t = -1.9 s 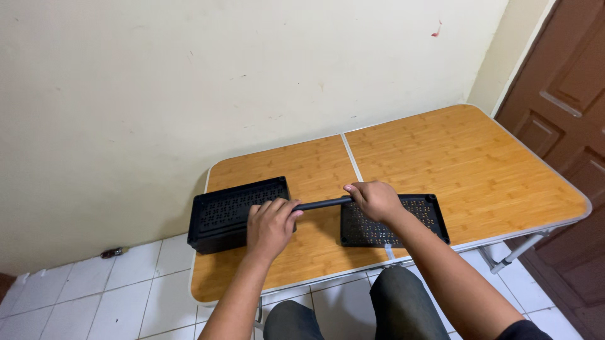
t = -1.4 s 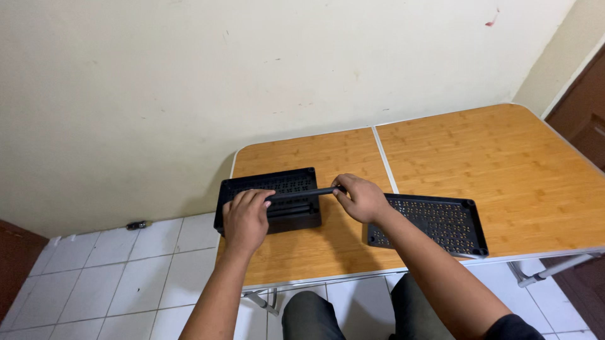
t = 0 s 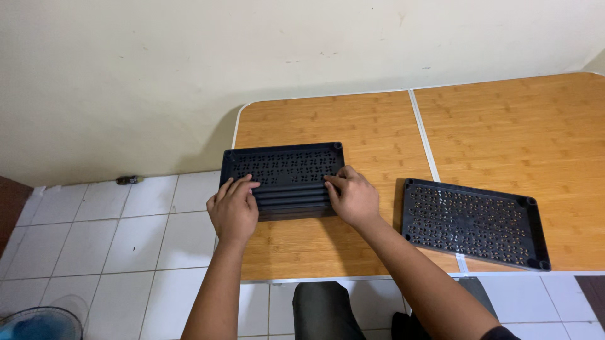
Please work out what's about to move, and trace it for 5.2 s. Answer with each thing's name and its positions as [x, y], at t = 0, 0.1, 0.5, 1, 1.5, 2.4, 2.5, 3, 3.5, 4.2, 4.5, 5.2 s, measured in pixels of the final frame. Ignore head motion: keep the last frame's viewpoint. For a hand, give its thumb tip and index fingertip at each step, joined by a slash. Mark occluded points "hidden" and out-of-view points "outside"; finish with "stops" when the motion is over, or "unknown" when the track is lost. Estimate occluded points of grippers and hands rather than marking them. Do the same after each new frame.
black plastic tube: [289, 187] [289, 187] [290, 200] [290, 200] [290, 200] [290, 200] [290, 200] [290, 200] [290, 200] hidden hidden hidden
black perforated plastic tray: [472, 224] [472, 224] [472, 224] [472, 224] [472, 224] [465, 223] [464, 223] [466, 219] [442, 174] [296, 172] [280, 179] [280, 177]
left hand: [248, 192]/[255, 186] [248, 193]/[255, 185] [254, 193]/[254, 182] [341, 180]/[340, 165] [418, 219]/[412, 189] [423, 238]/[403, 215] [422, 239]/[403, 216] [421, 239]/[405, 215] [393, 203]/[377, 176] [233, 205]/[221, 186] [217, 212]/[207, 196] [218, 200]/[202, 179]
right hand: [328, 184]/[327, 180] [329, 183]/[327, 180] [359, 174]/[356, 160] [500, 175]/[511, 160] [545, 220]/[564, 204] [536, 241]/[541, 223] [537, 241]/[542, 224] [536, 235]/[543, 220] [516, 192]/[522, 175] [363, 173]/[368, 157] [341, 179]/[347, 167] [337, 175]/[342, 160]

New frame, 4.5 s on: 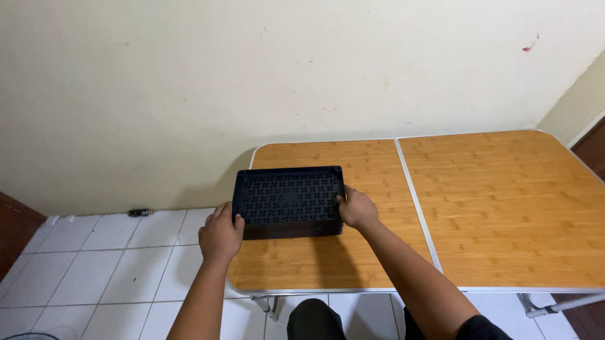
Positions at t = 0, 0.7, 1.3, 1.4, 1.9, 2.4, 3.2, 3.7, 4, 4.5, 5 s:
black perforated plastic tray: [289, 196] [288, 195] [289, 195] [289, 195] [290, 195] [290, 195] [290, 195] [291, 196] [295, 200] [330, 194] [400, 190]
left hand: [238, 217]/[230, 205] [238, 209]/[226, 193] [240, 211]/[236, 203] [239, 213]/[235, 203] [244, 214]/[239, 190] [244, 215]/[241, 190] [243, 214]/[240, 190] [243, 215]/[237, 191] [250, 217]/[241, 192] [283, 213]/[270, 189] [351, 208]/[335, 181]
right hand: [339, 197]/[345, 189] [337, 195]/[340, 184] [337, 193]/[340, 181] [338, 194]/[341, 181] [339, 196]/[342, 182] [338, 196]/[341, 179] [338, 195]/[340, 177] [338, 198]/[342, 180] [341, 201]/[345, 181] [377, 195]/[383, 175] [456, 198]/[458, 175]

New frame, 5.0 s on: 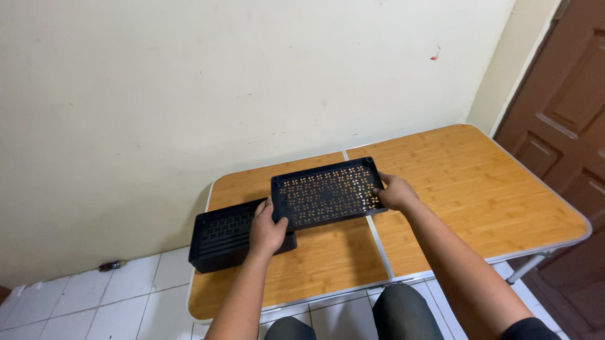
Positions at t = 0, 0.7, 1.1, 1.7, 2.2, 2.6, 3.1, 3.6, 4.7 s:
black perforated plastic tray: [328, 194] [373, 209] [377, 225] stops
left hand: [284, 218]/[268, 196] [331, 232]/[319, 207] [337, 245]/[324, 220] [337, 242]/[325, 222] [338, 237]/[331, 224] [340, 236]/[332, 223] [340, 237]/[330, 223] [331, 234]/[322, 217] [189, 224]/[190, 214]
right hand: [376, 191]/[377, 171] [422, 211]/[425, 190] [422, 231]/[426, 211] [419, 232]/[424, 216] [421, 229]/[424, 217] [426, 227]/[426, 217] [424, 226]/[426, 218] [435, 219]/[436, 218] [329, 191]/[334, 192]

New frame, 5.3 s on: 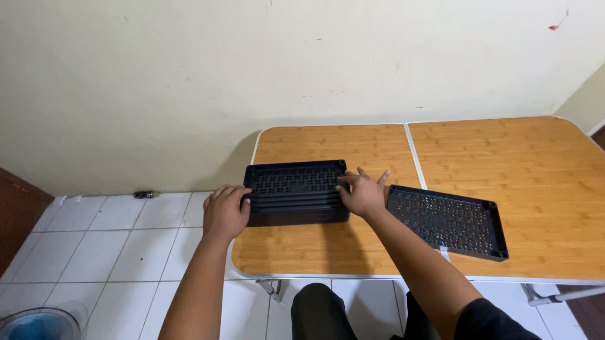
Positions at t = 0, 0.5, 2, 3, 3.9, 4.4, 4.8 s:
black plastic tube: [292, 193] [289, 193] [336, 162] [403, 205] [394, 208] [402, 213] [400, 218]
left hand: [246, 200]/[248, 190] [251, 195]/[246, 189] [307, 150]/[293, 139] [414, 187]/[417, 176] [402, 187]/[404, 177] [412, 203]/[415, 192] [424, 200]/[415, 208]
right hand: [340, 188]/[341, 181] [327, 193]/[328, 188] [371, 180]/[369, 175] [405, 231]/[405, 223] [398, 236]/[399, 226] stops

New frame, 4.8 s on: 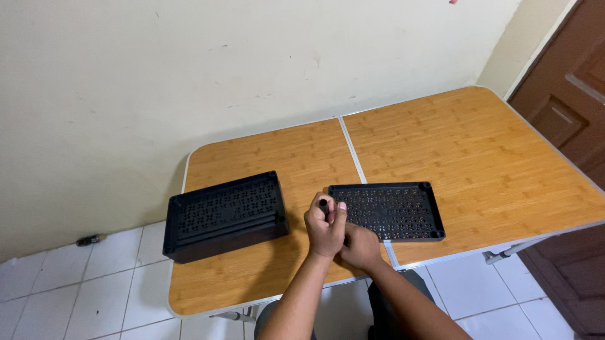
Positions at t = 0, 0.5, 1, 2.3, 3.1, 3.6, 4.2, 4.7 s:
black plastic tube: [331, 222] [332, 215] stops
left hand: [342, 203]/[333, 213] [343, 190]/[331, 208] [341, 196]/[330, 208] [339, 196]/[329, 208] [340, 193]/[331, 205] [340, 195]/[329, 206] [342, 191]/[331, 205] [340, 196]/[331, 209]

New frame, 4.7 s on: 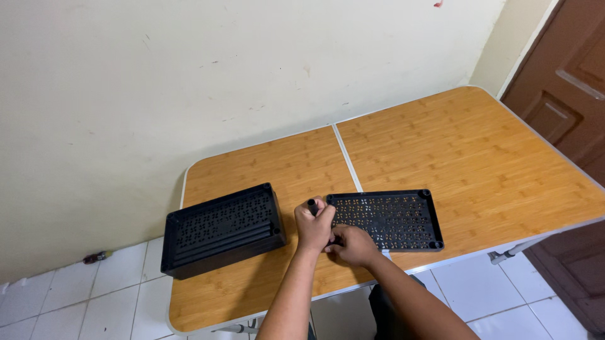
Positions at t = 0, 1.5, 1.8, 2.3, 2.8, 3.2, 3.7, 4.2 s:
left hand: [329, 208]/[320, 221] [330, 206]/[324, 219] [332, 203]/[322, 214] [327, 207]/[322, 220] [330, 198]/[324, 213] [333, 196]/[323, 217] [325, 196]/[324, 212] [337, 199]/[323, 216]

